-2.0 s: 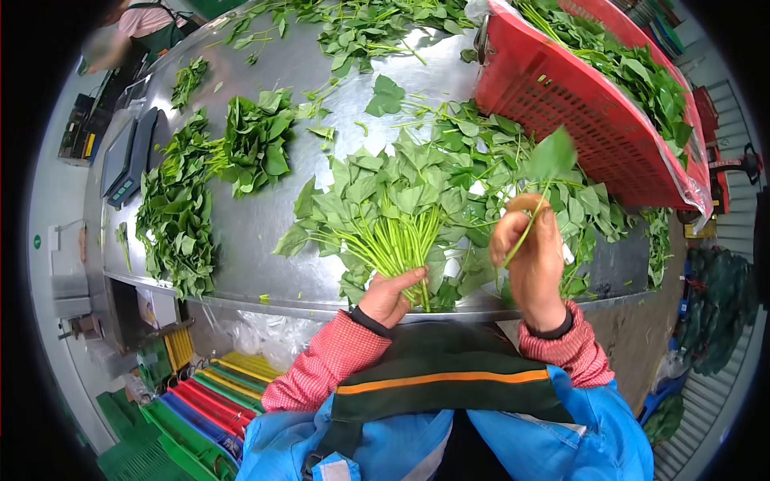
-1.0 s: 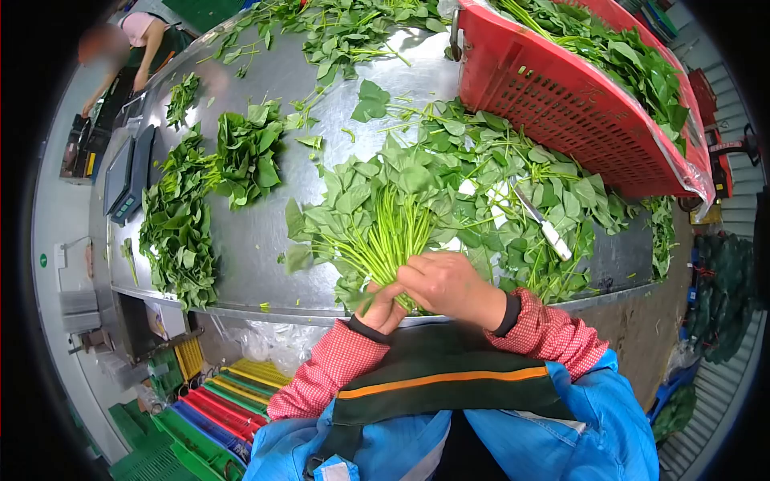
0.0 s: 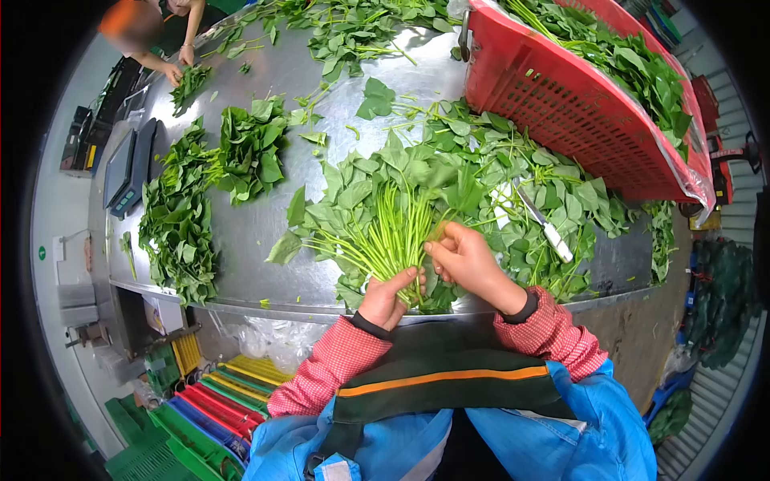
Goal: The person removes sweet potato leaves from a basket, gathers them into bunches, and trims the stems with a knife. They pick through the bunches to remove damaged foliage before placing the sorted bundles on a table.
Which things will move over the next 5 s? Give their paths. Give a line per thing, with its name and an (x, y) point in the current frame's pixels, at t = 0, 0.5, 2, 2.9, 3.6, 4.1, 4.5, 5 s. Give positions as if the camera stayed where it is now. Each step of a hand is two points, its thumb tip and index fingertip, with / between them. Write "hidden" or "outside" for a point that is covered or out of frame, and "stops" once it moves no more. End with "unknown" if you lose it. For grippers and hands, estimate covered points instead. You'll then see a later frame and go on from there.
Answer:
bunch of sweet potato leaves: (385, 222) (386, 205) (330, 192) (217, 102) (215, 107) (215, 118) stops
red plastic basket: (586, 101) (586, 101) (586, 101) (586, 101) (586, 101) (586, 101) (586, 101) (588, 72)
left hand: (411, 271)/(414, 261) (399, 254)/(408, 253) (329, 246)/(346, 240) (230, 149)/(239, 143) (180, 125)/(193, 104) (181, 153)/(186, 129) (289, 119)/(301, 85) (533, 84)/(558, 33)
right hand: (428, 246)/(436, 252) (453, 235)/(451, 245) (341, 175)/(327, 159) (343, 201)/(341, 195) (310, 199)/(312, 197) (307, 198)/(310, 193) (383, 139)/(394, 136) (564, 39)/(564, 39)

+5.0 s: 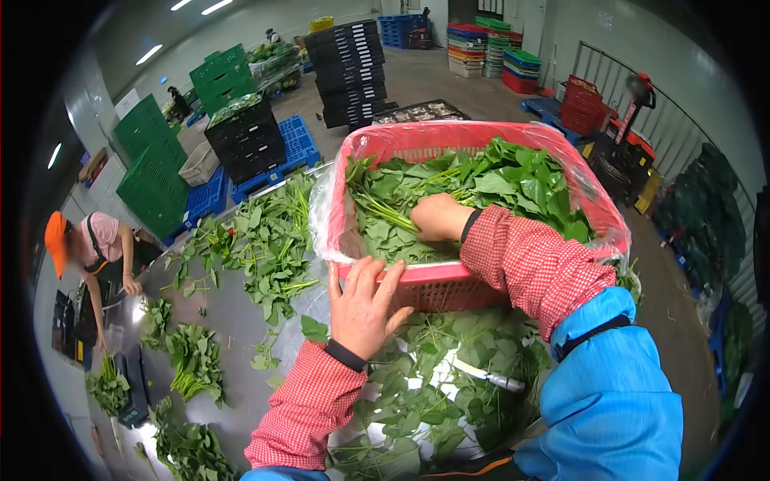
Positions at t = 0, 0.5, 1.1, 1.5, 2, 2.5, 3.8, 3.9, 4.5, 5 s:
bunch of sweet potato leaves: (397, 207) (405, 180) (392, 165) (400, 199) (405, 203) (400, 196) (284, 277) (291, 360) (332, 408) (388, 427)
red plastic basket: (469, 210) (458, 212) (448, 215) (449, 206) (439, 213) (448, 214) (474, 247) stops
left hand: (404, 313)/(399, 264) (400, 298)/(400, 264) (398, 296)/(399, 268) (397, 294)/(401, 269) (399, 288)/(395, 266) (403, 293)/(401, 264) (369, 360)/(371, 344) (344, 389)/(365, 369) (349, 415)/(336, 384) (388, 414)/(395, 405)
right hand: (423, 227)/(425, 222) (457, 169)/(444, 159) (429, 165)/(428, 149) (441, 220)/(442, 190) (445, 217)/(424, 203) (435, 207)/(438, 196) (359, 338)/(333, 298) (358, 391)/(342, 372) (486, 374)/(493, 368) (492, 389)/(491, 378)

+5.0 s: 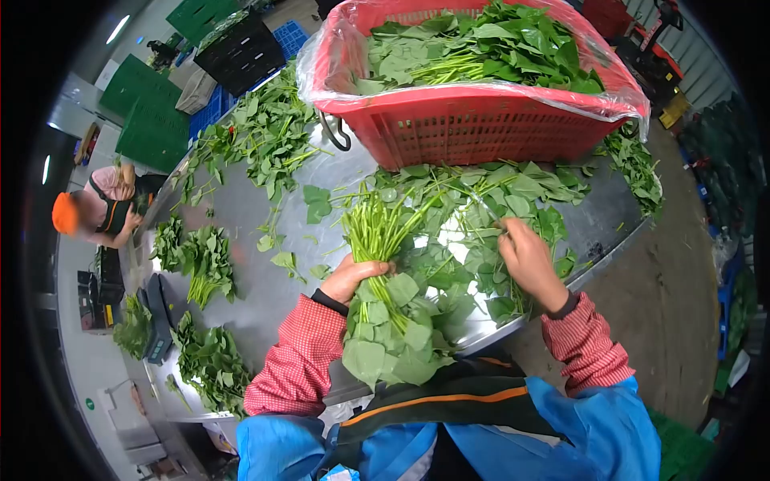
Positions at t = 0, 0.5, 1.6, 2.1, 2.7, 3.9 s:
bunch of sweet potato leaves: (385, 283) (393, 308) (363, 280) (380, 269) (390, 254) (330, 283)
white-handled knife: (503, 231) (438, 246) (481, 231) (472, 237) stops
left hand: (384, 265)/(393, 257) (400, 286)/(417, 275) (356, 255)/(353, 239) (350, 217)/(351, 216) (417, 305)/(395, 265) (331, 322)/(291, 283)
right hand: (501, 241)/(500, 228) (444, 249)/(449, 244) (477, 249)/(485, 210) (388, 297)/(378, 279) (401, 274)/(394, 259) (401, 248)/(403, 237)

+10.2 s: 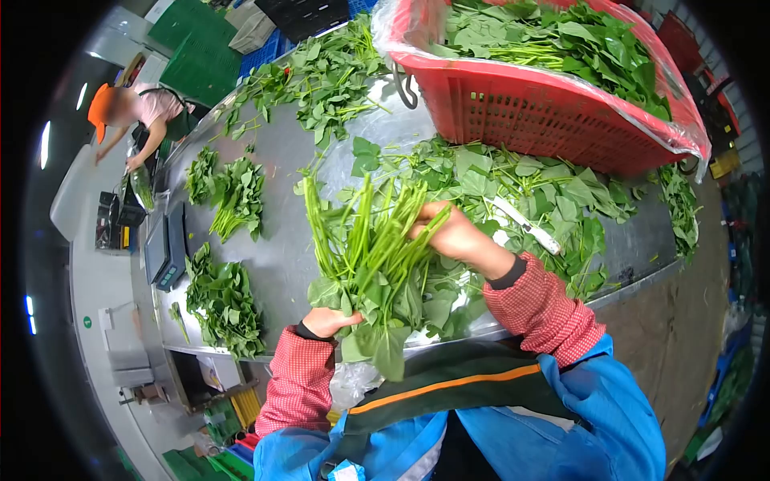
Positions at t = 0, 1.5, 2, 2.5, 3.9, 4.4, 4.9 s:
bunch of sweet potato leaves: (367, 265) (358, 242) (336, 246) (339, 243) (358, 256) (374, 243) (358, 247)
left hand: (364, 316)/(368, 286) (349, 279)/(326, 239) (339, 281)/(308, 248) (345, 274)/(306, 241) (342, 291)/(319, 247) (361, 283)/(342, 237) (347, 291)/(318, 248)
right hand: (401, 232)/(403, 229) (450, 207)/(466, 189) (504, 171)/(491, 169) (460, 269)/(468, 271) (509, 189)/(513, 184) (402, 242)/(406, 242) (512, 200)/(527, 190)

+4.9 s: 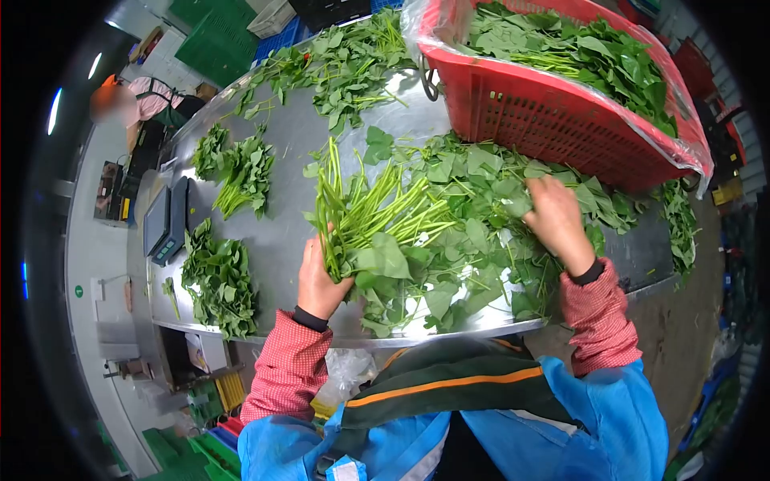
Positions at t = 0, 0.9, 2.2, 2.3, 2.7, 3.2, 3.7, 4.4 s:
bunch of sweet potato leaves: (367, 228) (388, 233) (392, 260) (378, 250) (344, 260) (355, 275) (353, 266) (317, 257)
left hand: (352, 272)/(328, 225) (367, 272)/(351, 225) (370, 288)/(362, 242) (364, 285)/(356, 245) (334, 290)/(355, 282) (342, 296)/(359, 279) (341, 298)/(357, 279) (354, 284)/(368, 261)
right hand: (521, 197)/(536, 189) (462, 204)/(461, 207) (459, 183)/(462, 173) (489, 166)/(489, 166) (482, 182)/(484, 172) (429, 224)/(418, 204) (450, 221)/(441, 222) (402, 242)/(400, 221)

